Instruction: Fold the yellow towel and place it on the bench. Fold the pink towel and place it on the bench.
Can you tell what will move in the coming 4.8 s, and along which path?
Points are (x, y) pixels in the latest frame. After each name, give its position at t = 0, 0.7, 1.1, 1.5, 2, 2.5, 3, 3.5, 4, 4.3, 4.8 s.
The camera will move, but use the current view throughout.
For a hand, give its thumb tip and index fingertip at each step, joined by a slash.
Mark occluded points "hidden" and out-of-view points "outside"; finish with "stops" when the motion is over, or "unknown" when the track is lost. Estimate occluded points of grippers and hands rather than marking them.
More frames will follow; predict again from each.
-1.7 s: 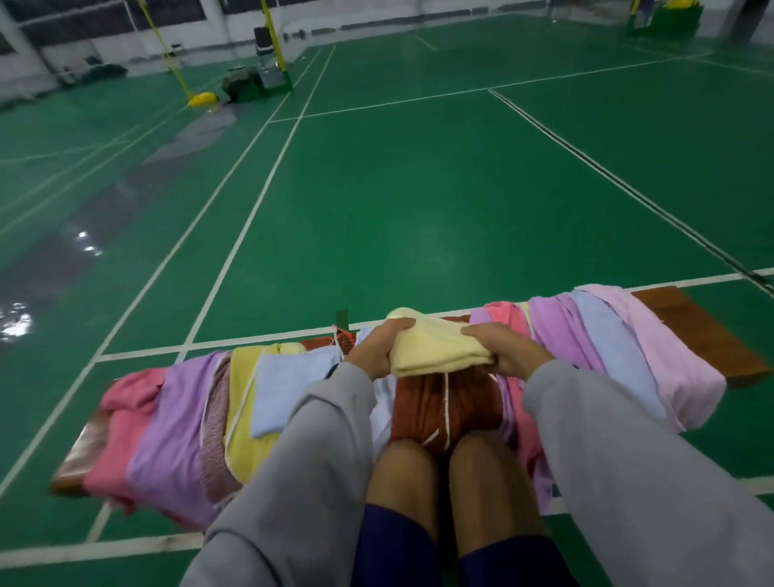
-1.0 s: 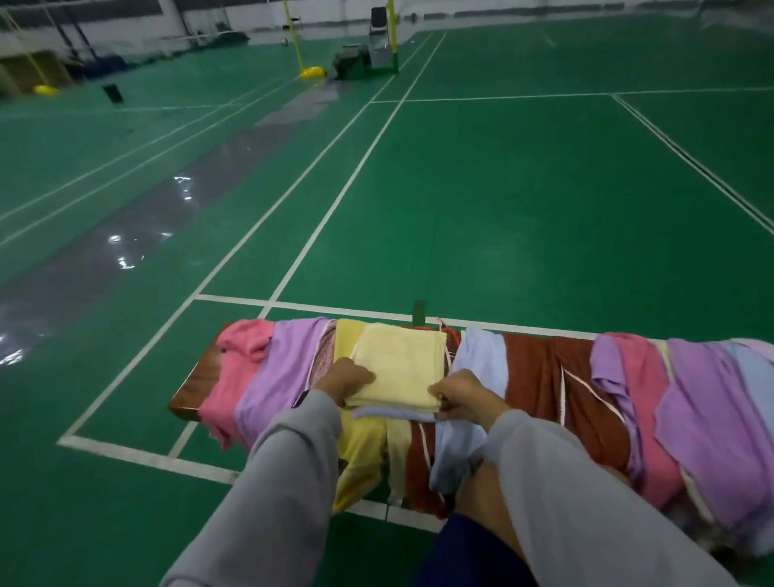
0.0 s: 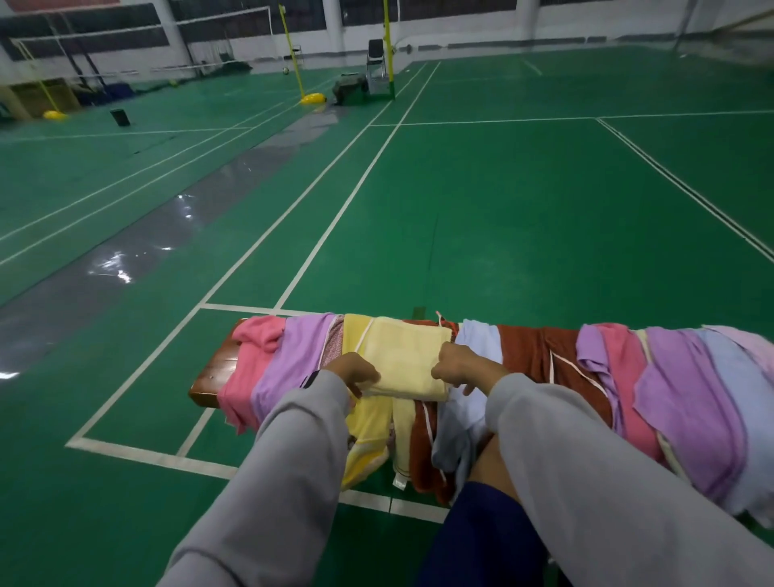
coral pink towel: (248, 366) (248, 366) (248, 366) (257, 329) (304, 314) (356, 282) (478, 311) (473, 291) (492, 275) (490, 292) (508, 309)
left hand: (377, 376)/(361, 373) (301, 350)/(299, 353) (293, 343)/(288, 336) (307, 314)/(303, 317) (315, 268)/(318, 258) (349, 118)/(351, 105) (495, 244)/(486, 246) (474, 186)/(471, 202) (504, 216)/(502, 218) (487, 194)/(500, 202) (501, 239)/(501, 230)
right hand: (442, 374)/(442, 368) (403, 350)/(398, 338) (399, 334)/(390, 326) (376, 327)/(367, 314) (333, 322)/(317, 275) (377, 229)/(381, 242) (431, 202)/(447, 210) (464, 199)/(465, 202) (491, 174)/(499, 165) (499, 219)/(479, 238) (518, 211)/(515, 213)

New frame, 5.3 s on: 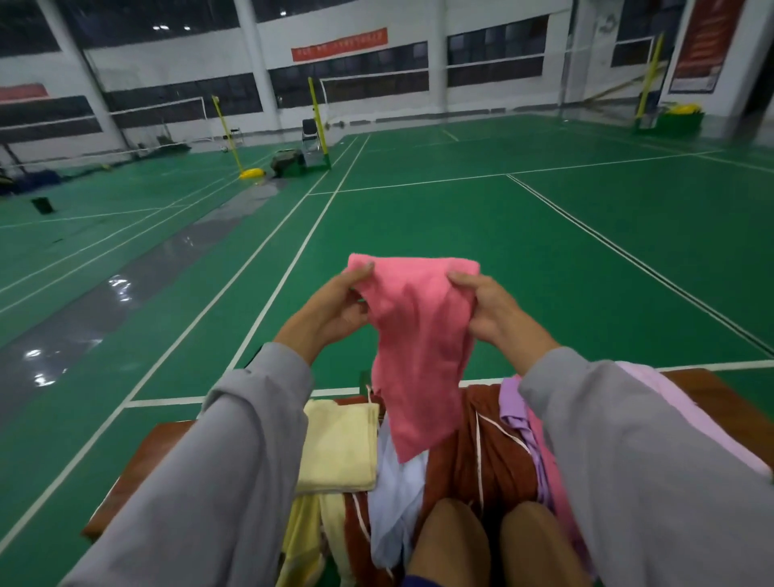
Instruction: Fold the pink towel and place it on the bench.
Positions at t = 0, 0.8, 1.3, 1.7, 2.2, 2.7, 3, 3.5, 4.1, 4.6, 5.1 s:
coral pink towel: (418, 345) (430, 372) (427, 348) (422, 332) (447, 357) (454, 338) (451, 322) (471, 334) (464, 320) (459, 333) (457, 318)
left hand: (377, 270)/(381, 274) (372, 267)/(378, 275) (336, 257)/(327, 271) (346, 271)/(337, 275) (363, 271)/(364, 276) (357, 277)/(352, 281) (353, 252)/(341, 274) (363, 273)/(361, 274) (358, 247)/(352, 258) (365, 257)/(355, 265) (367, 256)/(360, 263)
right hand: (441, 282)/(441, 281) (470, 281)/(473, 282) (497, 269)/(504, 270) (515, 257)/(523, 246) (533, 257)/(534, 255) (544, 280)/(537, 265) (552, 240)/(544, 247) (573, 233)/(555, 235) (567, 216)/(582, 235) (585, 251)/(576, 249) (568, 242)/(559, 240)

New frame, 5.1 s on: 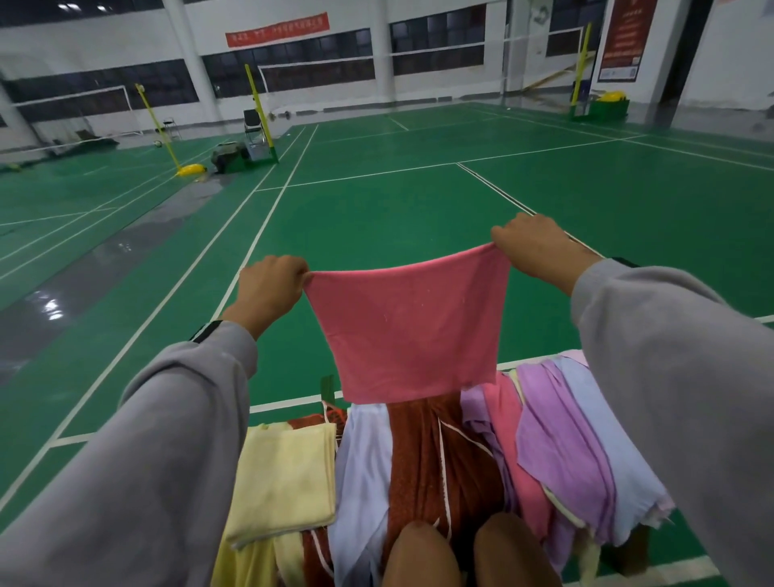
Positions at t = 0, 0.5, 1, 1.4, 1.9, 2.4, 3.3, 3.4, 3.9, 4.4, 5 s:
coral pink towel: (410, 329) (406, 333) (440, 468) (438, 479) (430, 448) (425, 443) (420, 452) (428, 448) (461, 444) (475, 439) (461, 431)
left hand: (306, 268)/(300, 275) (303, 292)/(300, 295) (312, 457)/(315, 461) (322, 472)/(325, 479) (324, 413)/(322, 420) (330, 413)/(328, 417) (376, 425)/(374, 425) (381, 418)/(382, 419) (455, 390)/(451, 396) (459, 413)/(426, 403) (447, 418)/(449, 423)
right hand: (519, 240)/(510, 238) (525, 257)/(514, 258) (579, 433)/(572, 432) (565, 449)/(565, 447) (525, 385)/(527, 392) (499, 381)/(500, 386) (407, 423)/(410, 415) (402, 444)/(396, 439) (457, 433)/(451, 414) (489, 430)/(497, 429) (473, 414)/(474, 421)

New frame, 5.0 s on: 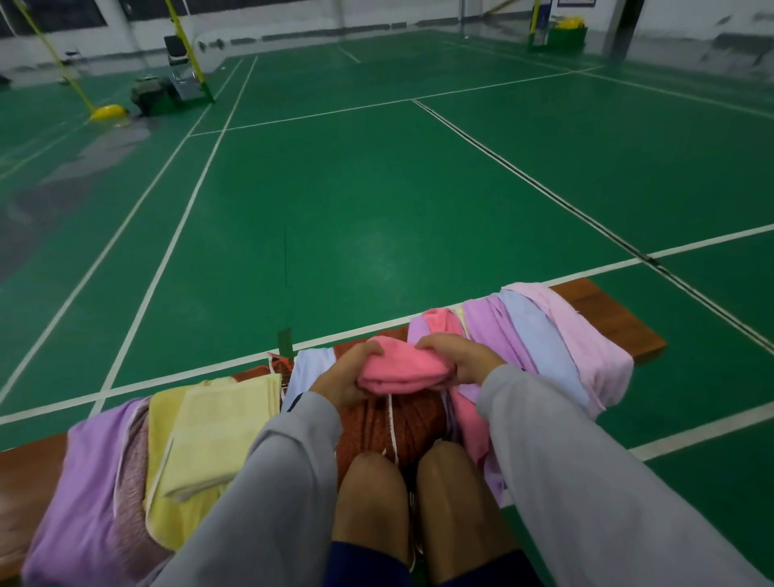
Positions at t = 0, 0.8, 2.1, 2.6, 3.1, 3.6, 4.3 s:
pale yellow towel: (221, 433) (221, 433) (181, 468) (24, 557) outside outside (15, 578)
coral pink towel: (403, 367) (220, 425) (176, 416) (23, 484) outside outside outside
folded light blue towel: hidden hidden hidden (18, 576) outside outside hidden
left hand: (387, 355)/(391, 360) (188, 459)/(179, 458) (139, 425)/(151, 430) outside outside outside outside
right hand: (413, 349)/(416, 356) (250, 449)/(261, 436) (180, 397)/(195, 405) (8, 478)/(60, 466) outside outside (27, 496)/(54, 482)

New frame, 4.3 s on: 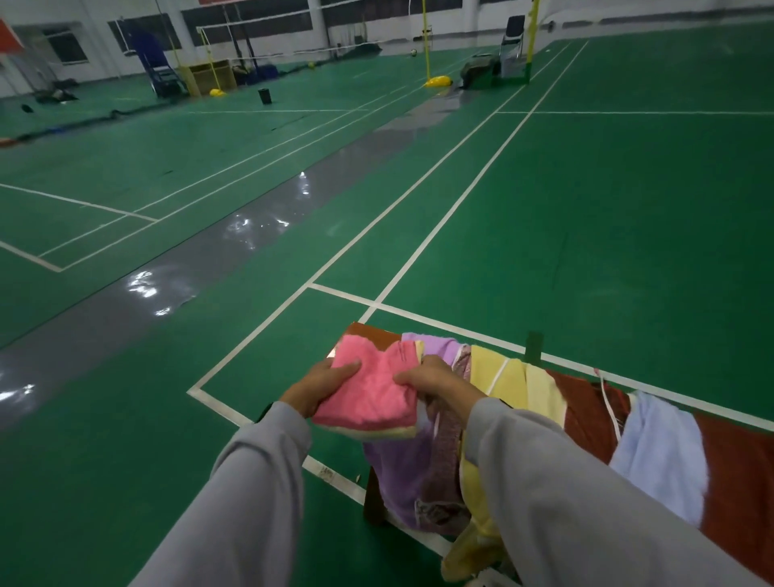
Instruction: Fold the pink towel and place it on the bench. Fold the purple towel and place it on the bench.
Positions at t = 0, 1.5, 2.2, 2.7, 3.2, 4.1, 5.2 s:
pale yellow towel: (369, 431) (349, 378) (349, 378) (349, 378) (349, 378) (349, 378) hidden
coral pink towel: (369, 385) (361, 345) stops
purple towel: (405, 454) (402, 429) (438, 396) (418, 368) (445, 380) (473, 428) (622, 409)
left hand: (366, 362)/(356, 369) (400, 353)/(402, 348) (467, 373)/(434, 386) (460, 397)/(412, 375) (478, 418)/(458, 401) (515, 314)/(509, 326) (604, 304)/(599, 317)
right hand: (398, 379)/(410, 378) (403, 369)/(407, 340) (487, 420)/(483, 391) (550, 413)/(545, 381) (494, 415)/(488, 390) (533, 356)/(535, 386) (740, 297)/(732, 319)

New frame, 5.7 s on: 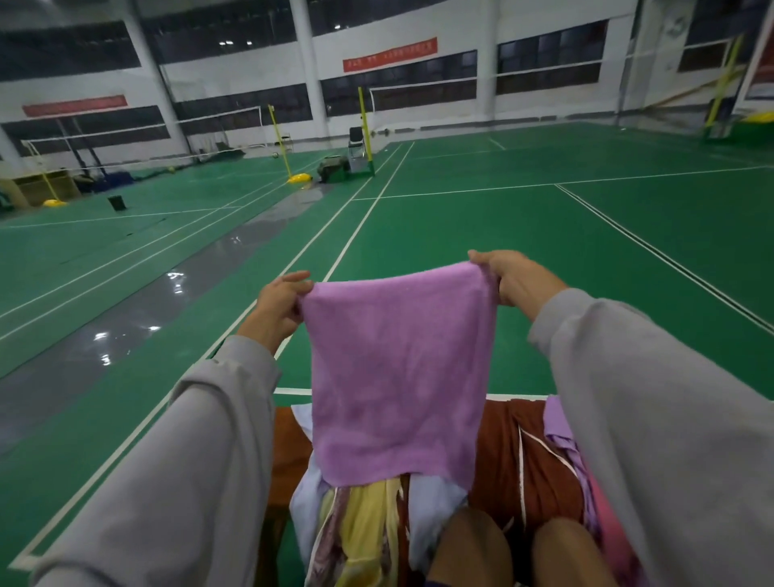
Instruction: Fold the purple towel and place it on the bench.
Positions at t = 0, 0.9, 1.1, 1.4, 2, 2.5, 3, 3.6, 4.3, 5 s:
purple towel: (399, 375) (408, 381) (415, 351) (424, 353) (435, 322) (435, 322) (434, 336) (428, 324) (429, 332) (432, 377)
left hand: (312, 292)/(309, 278) (333, 305)/(330, 302) (338, 275)/(338, 277) (339, 297)/(341, 296) (337, 257)/(332, 269) (337, 245)/(337, 263) (353, 274)/(345, 282) (344, 259)/(342, 265) (350, 261)/(351, 273) (349, 329)/(342, 341)
right hand: (461, 259)/(469, 268) (481, 280)/(485, 287) (493, 268)/(498, 267) (490, 261)/(502, 257) (540, 219)/(536, 235) (530, 211)/(542, 240) (529, 237)/(537, 258) (522, 241)/(523, 246) (521, 252)/(518, 257) (536, 331)/(535, 337)

